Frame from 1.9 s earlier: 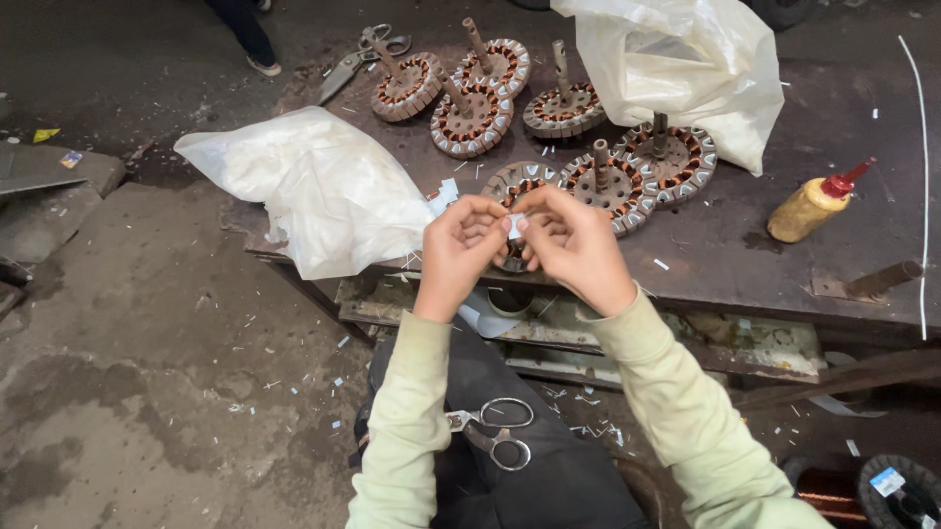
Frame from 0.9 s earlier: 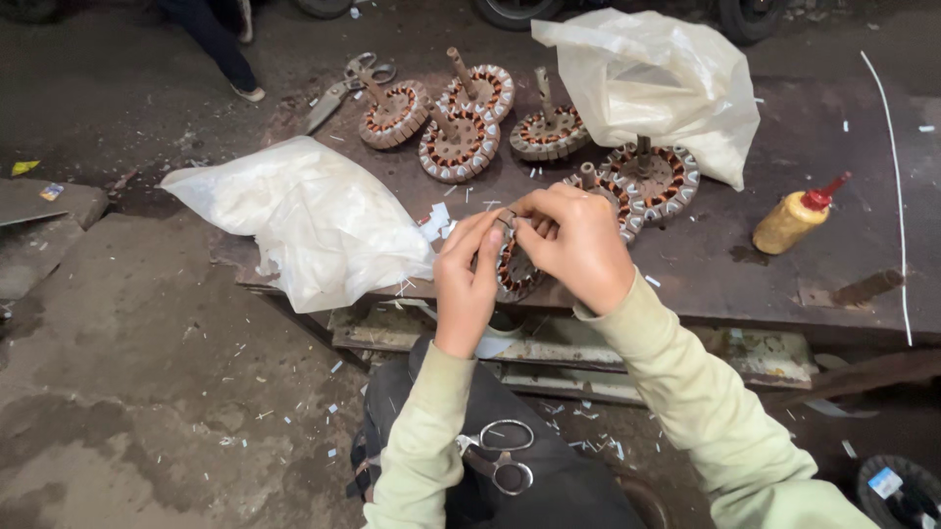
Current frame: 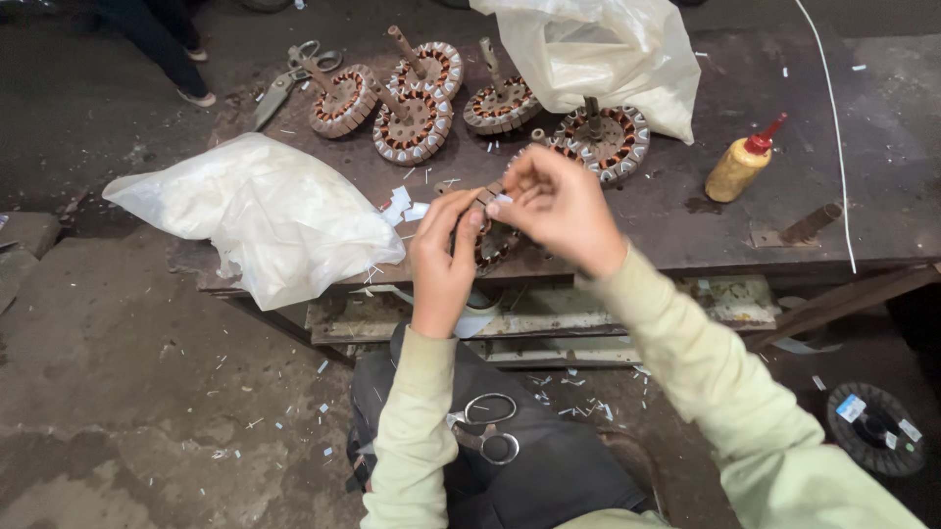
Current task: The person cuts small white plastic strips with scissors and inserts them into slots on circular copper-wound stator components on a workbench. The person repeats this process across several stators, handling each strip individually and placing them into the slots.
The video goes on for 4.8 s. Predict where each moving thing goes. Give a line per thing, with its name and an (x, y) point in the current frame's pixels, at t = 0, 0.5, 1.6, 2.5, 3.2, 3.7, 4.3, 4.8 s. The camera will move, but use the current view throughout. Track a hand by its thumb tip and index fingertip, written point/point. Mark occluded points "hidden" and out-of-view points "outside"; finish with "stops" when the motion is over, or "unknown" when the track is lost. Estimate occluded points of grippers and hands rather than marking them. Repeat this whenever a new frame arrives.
copper-wound stator with shaft: (494, 234) (495, 223) (499, 227) (497, 251) (495, 246) (487, 219) (491, 212) (491, 212)
large metal scissors: (459, 423) (459, 423) (459, 423) (459, 423) (459, 423) (459, 423) (459, 423) (438, 438)
small white plastic strip: (501, 200) hidden (505, 232) (504, 239) (503, 235) (484, 186) hidden hidden
left hand: (475, 212)/(475, 197) (476, 212)/(482, 198) (498, 237)/(486, 212) (502, 257)/(484, 230) (496, 249)/(485, 222) (471, 200)/(470, 178) (414, 220)/(422, 207) (369, 268)/(372, 256)
right hand: (493, 208)/(509, 192) (509, 217)/(506, 209) (515, 231)/(511, 208) (511, 253)/(512, 226) (512, 241)/(510, 220) (492, 190)/(490, 174) (485, 315)/(482, 296) (471, 462)/(459, 441)

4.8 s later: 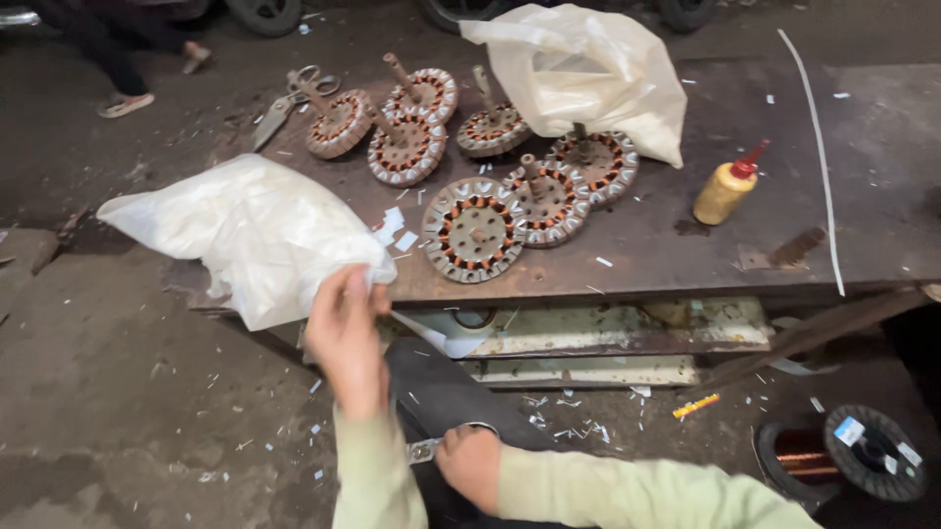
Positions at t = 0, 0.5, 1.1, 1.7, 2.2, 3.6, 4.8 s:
large metal scissors: (432, 448) (505, 404) (564, 349) (535, 350) (534, 354) (468, 425) (480, 419)
small white plastic strip: (375, 275) (366, 402) (535, 306) (513, 322) (504, 322) (330, 346) (385, 335)
left hand: (363, 276)/(366, 264) (375, 419)/(356, 405) (518, 322)/(502, 292) (494, 338)/(483, 315) (490, 349)/(475, 331) (343, 338)/(326, 329) (382, 340)/(362, 317)
right hand: (465, 473)/(452, 451) (543, 426)/(549, 411) (568, 458)/(560, 354) (526, 413)/(538, 364) (555, 406)/(583, 390) (499, 517)/(483, 475) (523, 482)/(514, 478)

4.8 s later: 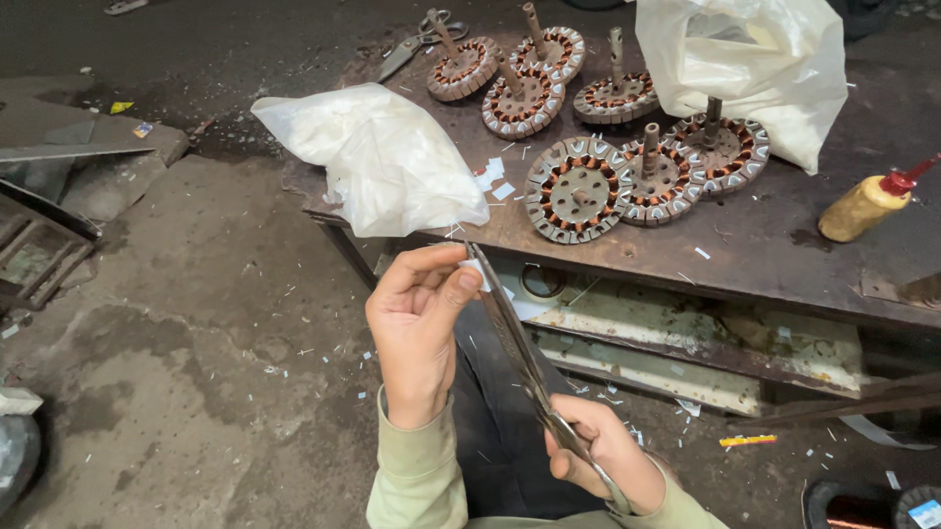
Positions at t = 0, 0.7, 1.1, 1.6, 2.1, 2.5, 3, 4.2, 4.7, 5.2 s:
large metal scissors: (535, 385) (539, 393) (545, 396) (545, 402) (549, 389) (558, 377) (558, 386) hidden hidden hidden
small white plastic strip: (475, 275) (473, 295) (483, 277) (473, 254) (498, 267) (431, 261) (468, 242) hidden hidden hidden
left hand: (471, 278)/(457, 252) (461, 283)/(444, 262) (500, 284)/(493, 264) (485, 262)/(473, 239) (494, 273)/(485, 245) (461, 260)/(433, 240) (485, 250)/(470, 231) unknown
right hand: (565, 455)/(552, 451) (549, 469)/(539, 446) (574, 468)/(546, 450) (588, 473)/(551, 458) (575, 450)/(563, 452) (582, 451)/(566, 447) (579, 461)/(573, 453) unknown

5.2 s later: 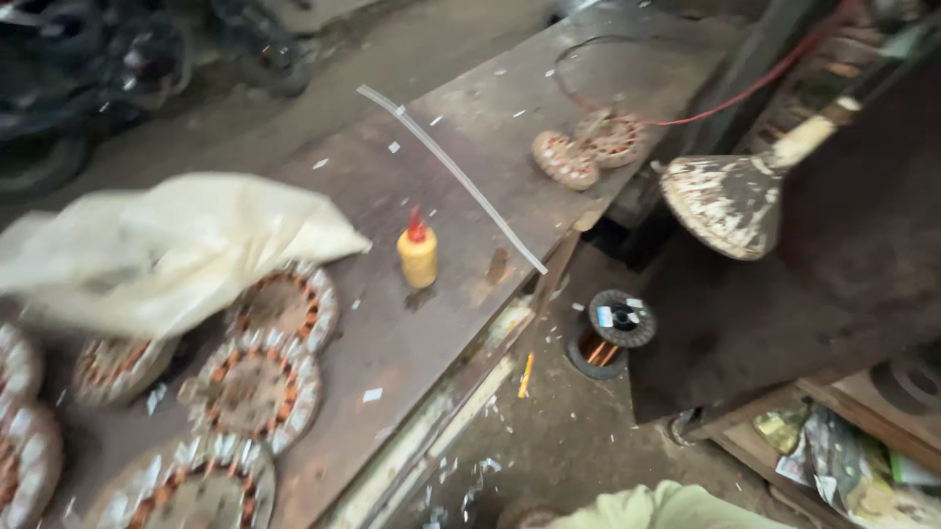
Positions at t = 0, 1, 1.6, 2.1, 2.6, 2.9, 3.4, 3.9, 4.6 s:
copper-wound stator with shaft: (184, 497) (184, 497) (184, 497) (184, 497) outside outside outside outside outside
right hand: outside/(456, 507) outside outside outside outside outside outside/(235, 503) (305, 498)/(273, 502) (318, 508)/(287, 512)

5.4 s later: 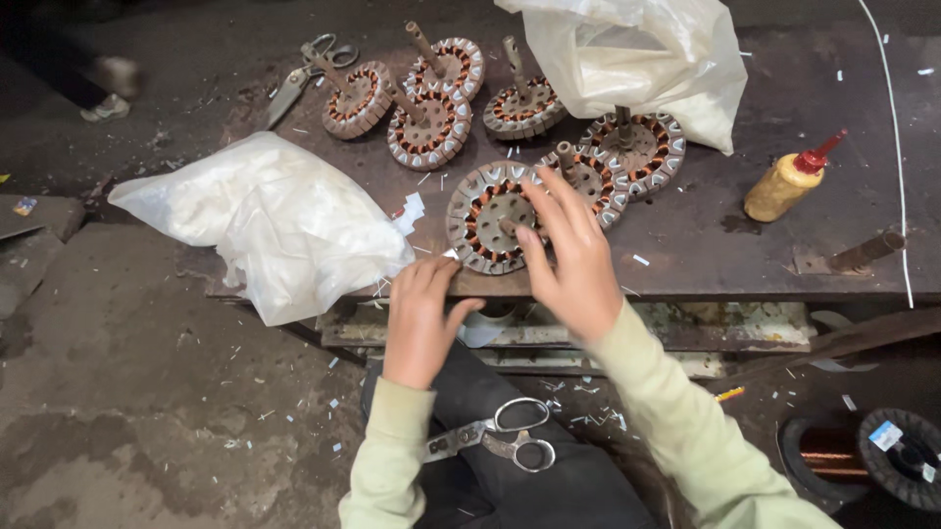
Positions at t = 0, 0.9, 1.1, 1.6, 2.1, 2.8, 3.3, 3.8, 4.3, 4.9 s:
large metal scissors: (478, 432) (493, 433) (484, 398) (446, 457) (454, 462) (463, 482) (470, 457) (459, 517) (463, 513) (475, 505)
small white plastic strip: (450, 254) (338, 361) (323, 392) (375, 420) (384, 436) (351, 461) (326, 480) (301, 473) (331, 489) (294, 500)
left hand: (467, 296)/(452, 265) (341, 373)/(329, 350) (325, 410)/(308, 385) (365, 452)/(341, 428) (365, 480)/(343, 453) (392, 498)/(375, 483) (358, 484)/(332, 468) (284, 491)/(278, 465) (328, 507)/(299, 475) outside/(279, 502)
right hand: (525, 241)/(525, 198) (530, 442)/(535, 414) (504, 446)/(528, 421) outside/(476, 435) (478, 492)/(511, 472) (470, 507)/(503, 479) (480, 525)/(484, 496) outside outside outside

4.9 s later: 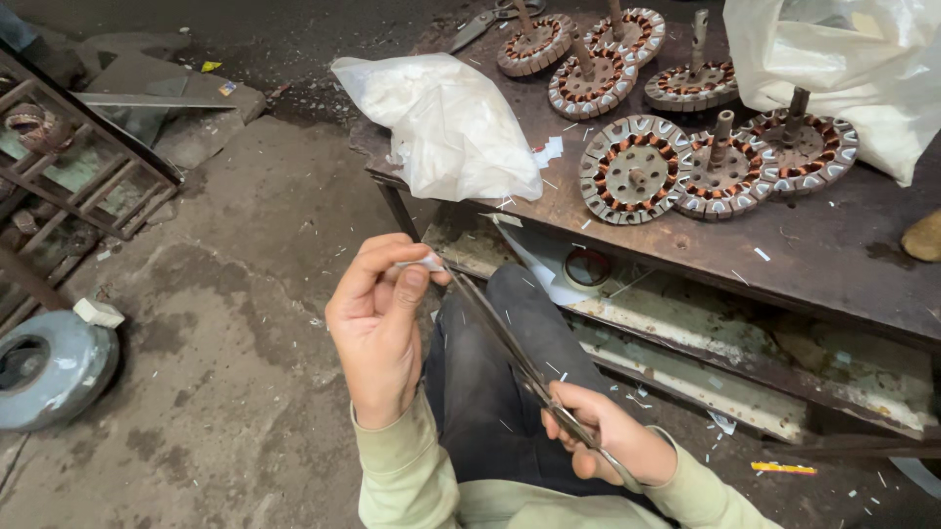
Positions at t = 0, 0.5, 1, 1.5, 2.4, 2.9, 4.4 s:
small white plastic strip: (426, 262) (454, 278) (478, 328) (401, 290) (394, 281) (537, 287) (635, 108)
left hand: (421, 269)/(422, 248) (452, 280)/(444, 251) (472, 327)/(457, 302) (387, 292)/(388, 274) (394, 283)/(393, 271) (529, 296)/(528, 283) (591, 136)/(583, 111)
right hand: (555, 465)/(558, 437) (541, 446)/(540, 424) (540, 483)/(573, 443) (548, 459)/(543, 433) (543, 416)/(571, 380) (558, 300)/(551, 289) (629, 121)/(638, 109)

